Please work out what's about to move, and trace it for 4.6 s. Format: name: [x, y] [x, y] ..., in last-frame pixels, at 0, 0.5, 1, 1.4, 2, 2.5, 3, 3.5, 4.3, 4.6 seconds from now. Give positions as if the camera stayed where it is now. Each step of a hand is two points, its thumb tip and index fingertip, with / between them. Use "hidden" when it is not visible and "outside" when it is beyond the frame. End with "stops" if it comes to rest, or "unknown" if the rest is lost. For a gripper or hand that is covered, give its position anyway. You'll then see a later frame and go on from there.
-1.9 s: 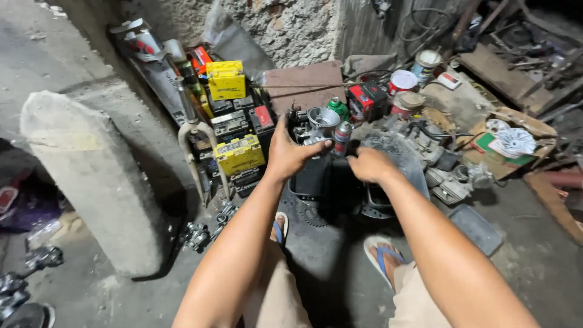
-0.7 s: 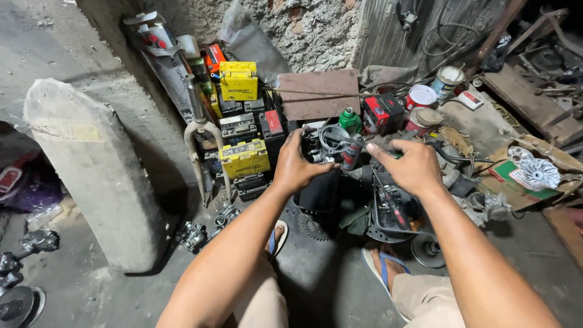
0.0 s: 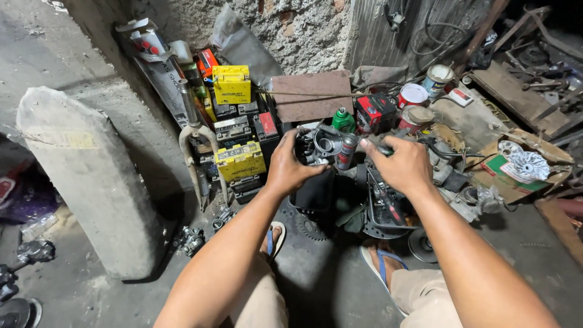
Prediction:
silver metal carburetor: [316, 147] [313, 144] [306, 140] [305, 141] [311, 144] [300, 141] [310, 145] stops
left hand: [325, 168]/[305, 132] [321, 166]/[299, 132] [313, 162]/[288, 130] [313, 162]/[288, 131] [321, 166]/[298, 132] [310, 161]/[286, 131] [317, 166]/[294, 133] [320, 168]/[298, 133] stops
right hand: [367, 147]/[386, 160] [360, 151]/[383, 167] [373, 151]/[379, 158] [371, 151]/[384, 153] [359, 155]/[371, 161] [372, 156]/[388, 154] [375, 147]/[387, 154] [358, 154]/[372, 163] [359, 154]/[376, 159] [370, 149]/[385, 157]

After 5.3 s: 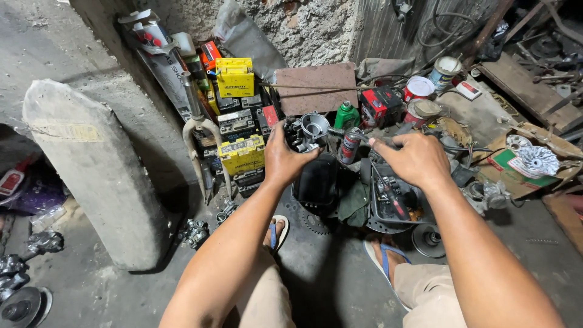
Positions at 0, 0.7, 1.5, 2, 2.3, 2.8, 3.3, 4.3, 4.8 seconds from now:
silver metal carburetor: [305, 133] [319, 141] [309, 134] [321, 140] [313, 137] [309, 137] [316, 142] stops
grimy toothbrush: [363, 139] [354, 136] [352, 140] [357, 133] [364, 135] [347, 143] [361, 137] [348, 147] [352, 142]
left hand: [317, 154]/[290, 125] [327, 162]/[304, 127] [318, 154]/[291, 124] [327, 164]/[306, 130] [321, 160]/[296, 129] [317, 158]/[292, 127] [319, 165]/[300, 131] [317, 164]/[301, 128] [319, 167]/[304, 128]
right hand: [378, 145]/[390, 150] [365, 142]/[382, 156] [368, 148]/[383, 151] [369, 140]/[385, 151] [377, 142]/[391, 151] [363, 148]/[379, 158] [376, 144]/[393, 141] [361, 150]/[371, 165] [368, 146]/[374, 146]

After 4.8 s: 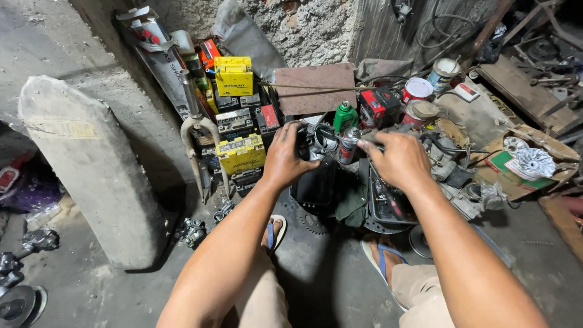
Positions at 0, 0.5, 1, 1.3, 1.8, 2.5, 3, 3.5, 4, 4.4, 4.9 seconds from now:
right hand: [368, 145]/[374, 146] [368, 142]/[377, 146] [366, 148]/[375, 161] [358, 151]/[367, 169] [369, 155]/[376, 156] [362, 148]/[365, 156] [363, 157]/[370, 170] [361, 158]/[366, 164] [367, 152]/[373, 148] [372, 150]/[377, 146] [376, 153]/[381, 149]

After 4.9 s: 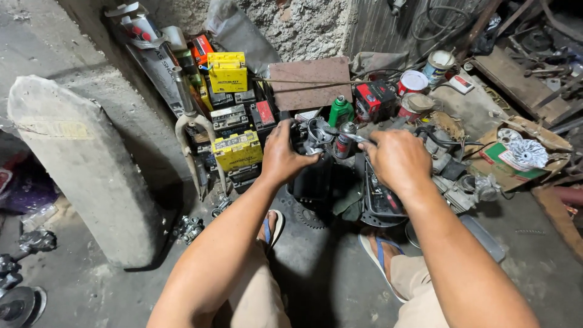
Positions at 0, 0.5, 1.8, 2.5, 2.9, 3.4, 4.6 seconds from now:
silver metal carburetor: [311, 137] [309, 137] [294, 135] [302, 134] [300, 134] [298, 132] [301, 136]
grimy toothbrush: [352, 138] [346, 139] [352, 137] [348, 124] [343, 129] [339, 129] [343, 126]
left hand: [316, 158]/[295, 124] [314, 160]/[295, 124] [289, 122]/[286, 132] [309, 132]/[289, 126] [299, 120]/[277, 125] [287, 120]/[278, 122] [282, 121]/[296, 129]
right hand: [368, 147]/[372, 143] [362, 150]/[367, 146] [367, 141]/[377, 144] [357, 131]/[368, 136] [352, 134]/[363, 143] [350, 133]/[364, 144] [356, 129]/[366, 138]

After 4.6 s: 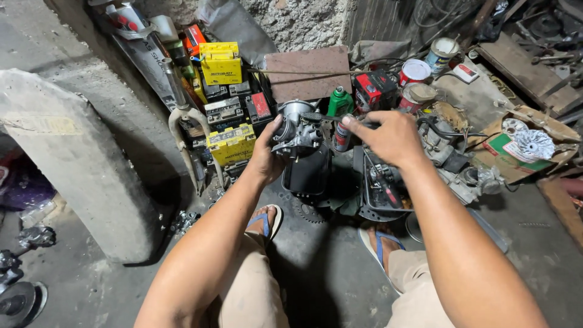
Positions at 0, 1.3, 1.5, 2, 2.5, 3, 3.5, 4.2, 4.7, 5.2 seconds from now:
grimy toothbrush: [340, 119] [344, 120] [338, 121] [351, 115] [348, 118] [342, 129] [347, 128] [346, 125] [343, 137] [345, 133]
left hand: [277, 115]/[291, 123] [274, 116]/[294, 121] [272, 116]/[294, 119] [273, 119]/[293, 119] [274, 119]/[294, 124] [286, 122]/[292, 122] [292, 124]/[299, 126] [289, 120]/[299, 129] [291, 124]/[298, 131] [290, 127]/[298, 130]
right hand: [353, 122]/[364, 132] [355, 123]/[373, 123] [348, 125]/[362, 130] [360, 120]/[370, 128] [354, 117]/[379, 117] [349, 128]/[375, 125] [354, 130]/[379, 121] [353, 125]/[382, 119] [350, 136]/[376, 127] [355, 135]/[382, 134]

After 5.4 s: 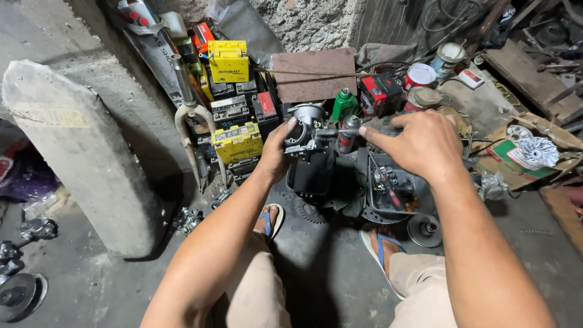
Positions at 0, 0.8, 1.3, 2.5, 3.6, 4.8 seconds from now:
silver metal carburetor: [305, 131] [307, 131] [309, 133] [298, 119] [298, 120] [291, 116]
grimy toothbrush: [353, 132] [353, 126] [362, 126] [353, 149] [349, 121] [342, 120]
left hand: [294, 121]/[300, 120] [295, 118]/[301, 120] [300, 119]/[298, 120] [291, 111]/[286, 117] [282, 111]/[290, 114] [273, 114]/[282, 113]
right hand: [367, 134]/[393, 135] [361, 125]/[386, 123] [369, 127]/[394, 126] [367, 156]/[370, 151] [362, 132]/[374, 132] [359, 127]/[380, 137]

